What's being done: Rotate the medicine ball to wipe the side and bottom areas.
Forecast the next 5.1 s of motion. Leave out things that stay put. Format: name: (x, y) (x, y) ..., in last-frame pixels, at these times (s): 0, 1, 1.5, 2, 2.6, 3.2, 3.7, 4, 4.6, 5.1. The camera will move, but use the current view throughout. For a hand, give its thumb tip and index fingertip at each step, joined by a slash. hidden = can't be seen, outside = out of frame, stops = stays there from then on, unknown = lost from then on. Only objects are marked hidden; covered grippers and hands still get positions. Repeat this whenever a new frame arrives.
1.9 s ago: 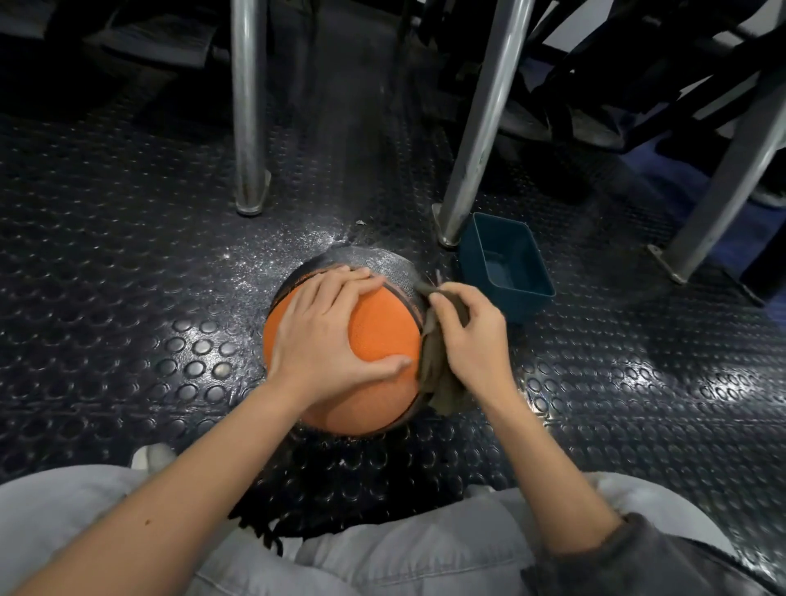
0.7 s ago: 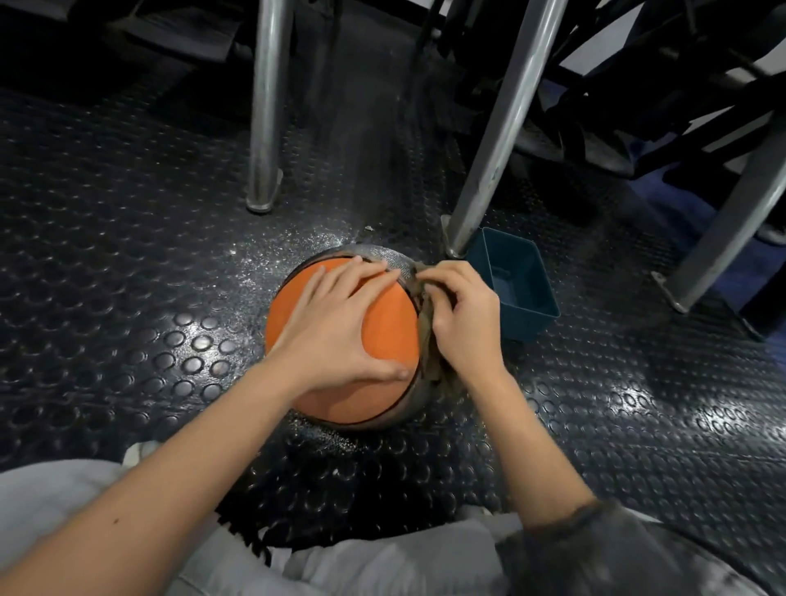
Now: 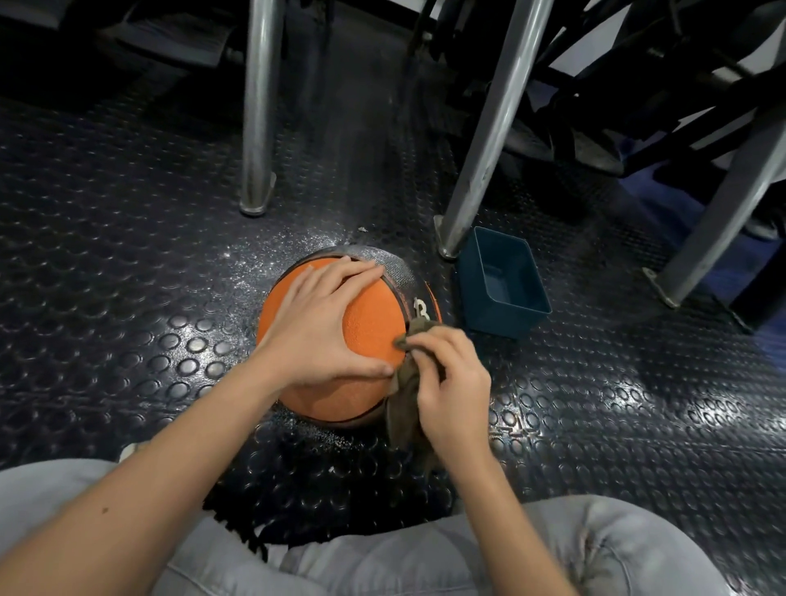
orange and black medicine ball: (349, 337) (350, 347) (354, 360) (348, 362) (355, 359) (353, 361) (356, 361) (353, 358) (345, 362) (346, 369)
olive green cloth: (410, 387) (414, 363) (419, 351) (405, 355) (412, 415) (415, 414) (414, 412) (411, 343) (381, 379) (382, 391)
left hand: (400, 369)/(384, 263) (381, 314)/(341, 254) (387, 334)/(356, 263) (379, 335)/(363, 271) (392, 333)/(383, 273) (386, 338)/(382, 274) (394, 336)/(392, 274) (388, 357)/(375, 265) (360, 389)/(348, 271) (361, 385)/(348, 277)
right hand: (419, 351)/(405, 345) (417, 363)/(404, 328) (422, 302)/(415, 281) (410, 305)/(396, 290) (425, 357)/(415, 340) (422, 355)/(412, 340) (424, 358)/(413, 345) (414, 286)/(404, 274) (393, 332)/(384, 319) (392, 353)/(388, 333)

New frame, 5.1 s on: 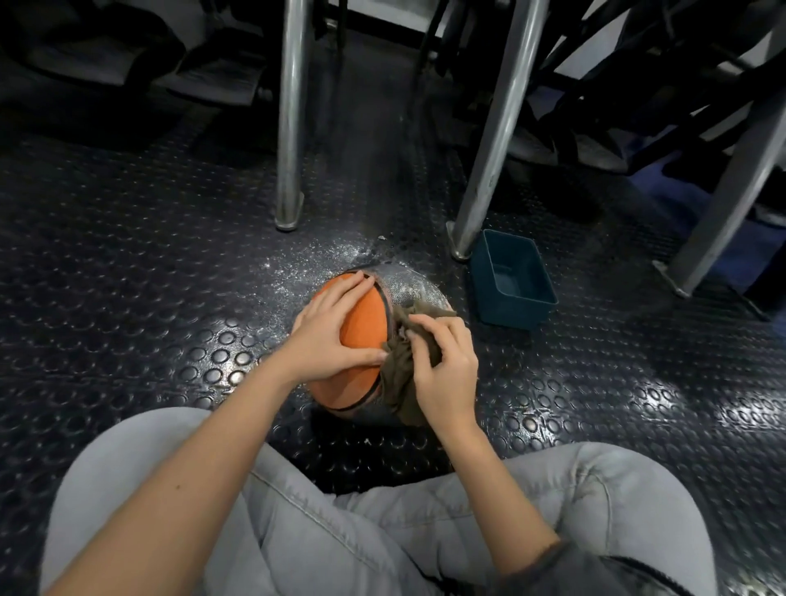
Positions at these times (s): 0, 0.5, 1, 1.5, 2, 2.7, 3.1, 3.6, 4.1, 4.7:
orange and black medicine ball: (378, 344) (379, 345) (374, 343) (377, 343) (381, 340) (378, 340) (412, 334) (379, 331) (375, 326) (381, 337)
olive green cloth: (408, 361) (444, 317) (412, 372) (454, 359) (452, 370) (454, 357) (482, 350) (449, 355) (418, 303) (442, 316)
left hand: (391, 354)/(376, 273) (391, 353)/(372, 272) (384, 350)/(371, 270) (387, 350)/(374, 271) (394, 333)/(366, 267) (331, 282)/(312, 317) (345, 291)/(353, 329) (383, 293)/(365, 260) (375, 279)/(356, 259) (383, 301)/(368, 280)
right hand: (414, 331)/(410, 316) (460, 301)/(460, 279) (426, 346)/(420, 328) (463, 320)/(455, 305) (458, 340)/(456, 324) (461, 322)/(446, 329) (485, 309)/(477, 320) (440, 319)/(440, 322) (414, 274)/(415, 252) (447, 280)/(448, 273)

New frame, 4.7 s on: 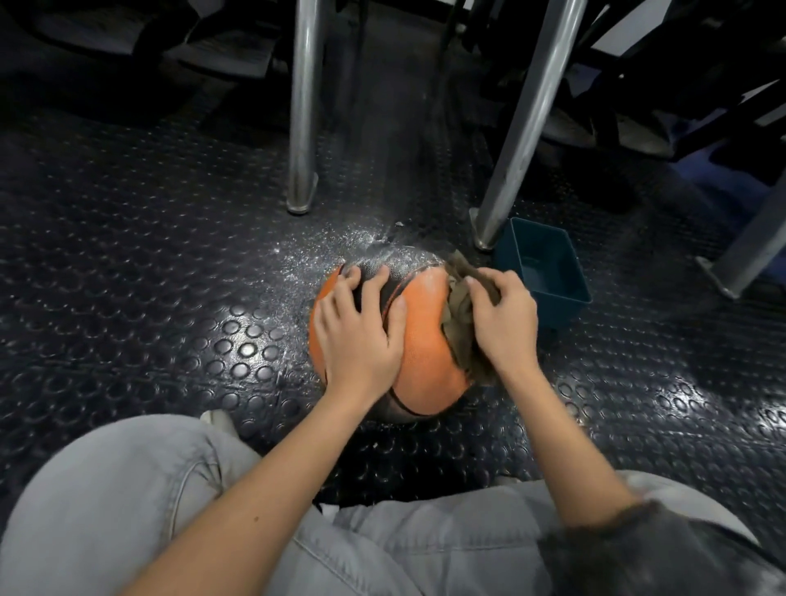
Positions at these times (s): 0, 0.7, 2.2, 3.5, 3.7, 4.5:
orange and black medicine ball: (394, 337) (401, 337) (418, 332) (417, 335) (421, 334) (413, 330)
olive green cloth: (464, 315) (460, 325) (449, 334) (440, 329) (495, 315) (439, 325)
left hand: (399, 297)/(382, 272) (418, 309)/(400, 274) (441, 378)/(421, 274) (448, 389)/(428, 283) (450, 395)/(435, 287) (439, 377)/(420, 276)
right hand: (472, 274)/(473, 266) (466, 285)/(467, 279) (457, 292)/(458, 285) (440, 284)/(439, 279) (488, 264)/(486, 266) (436, 285)/(437, 279)

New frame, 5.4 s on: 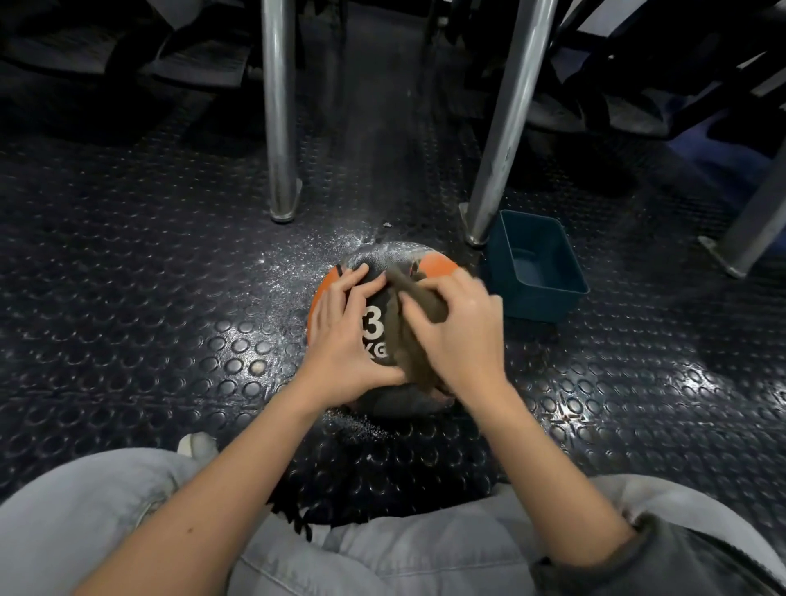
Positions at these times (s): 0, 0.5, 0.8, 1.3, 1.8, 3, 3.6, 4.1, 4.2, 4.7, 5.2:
orange and black medicine ball: (393, 329) (388, 325) (389, 325) (390, 329) (375, 327) (375, 314) stops
olive green cloth: (409, 328) (416, 327) (435, 322) (474, 311) (447, 301) (429, 326) (452, 322) (454, 336) (422, 333) (410, 322) (429, 332)
left hand: (420, 371)/(385, 272) (414, 359)/(376, 261) (420, 356)/(372, 263) (420, 383)/(382, 271) (382, 412)/(391, 284) (417, 367)/(398, 263) (417, 373)/(399, 266) (417, 361)/(403, 260) (415, 356)/(395, 259) (409, 362)/(396, 263) (418, 358)/(406, 260)
right hand: (405, 291)/(412, 292) (413, 295)/(419, 293) (437, 293)/(436, 290) (477, 278)/(472, 281) (448, 267)/(443, 261) (435, 284)/(434, 275) (464, 290)/(458, 280) (472, 300)/(465, 289) (432, 303)/(426, 297) (415, 298)/(413, 294) (442, 295)/(434, 287)

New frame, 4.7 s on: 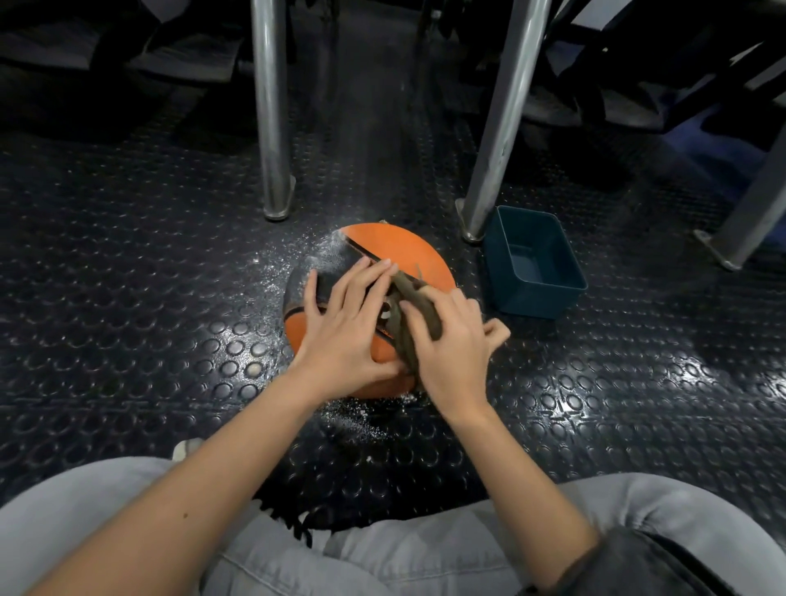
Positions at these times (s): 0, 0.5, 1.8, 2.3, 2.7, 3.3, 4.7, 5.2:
orange and black medicine ball: (371, 311) (375, 312) (358, 323) (354, 324) (356, 326) (351, 331) stops
olive green cloth: (409, 322) (428, 332) (445, 321) (439, 316) (431, 319) (425, 315) (435, 342) (432, 334)
left hand: (408, 363)/(393, 261) (417, 358)/(403, 259) (385, 353)/(403, 239) (386, 355)/(398, 240) (388, 362)/(391, 240) (386, 377)/(389, 246) (364, 408)/(384, 274) (372, 391)/(388, 261)
right hand: (413, 297)/(411, 293) (441, 294)/(432, 286) (451, 282)/(436, 270) (452, 281)/(438, 269) (445, 281)/(430, 269) (442, 277)/(428, 266) (440, 301)/(429, 294) (441, 288)/(423, 284)

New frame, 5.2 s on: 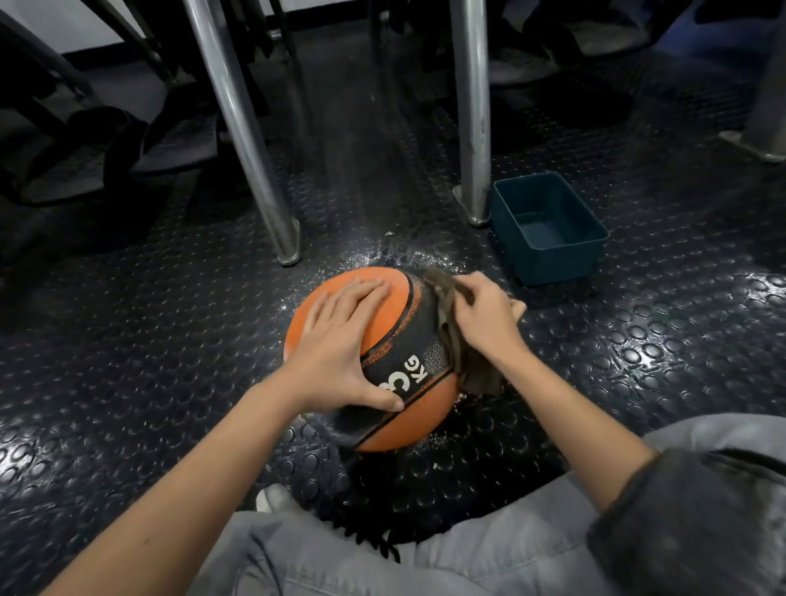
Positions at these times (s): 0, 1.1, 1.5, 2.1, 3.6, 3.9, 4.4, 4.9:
olive green cloth: (458, 332) (461, 335) (426, 345) (448, 341) (461, 337) (457, 351) (454, 351) (461, 347)
left hand: (409, 406)/(392, 279) (415, 371)/(383, 256) (424, 362)/(385, 252) (416, 361)/(380, 252) (436, 344)/(414, 280) (433, 345)/(411, 284) (427, 358)/(404, 297) (432, 367)/(410, 309)
right hand: (454, 285)/(436, 287) (466, 291)/(446, 288) (435, 317)/(423, 309) (458, 303)/(442, 293) (453, 295)/(443, 288) (458, 309)/(446, 295) (441, 302)/(430, 293) (447, 300)/(437, 295)

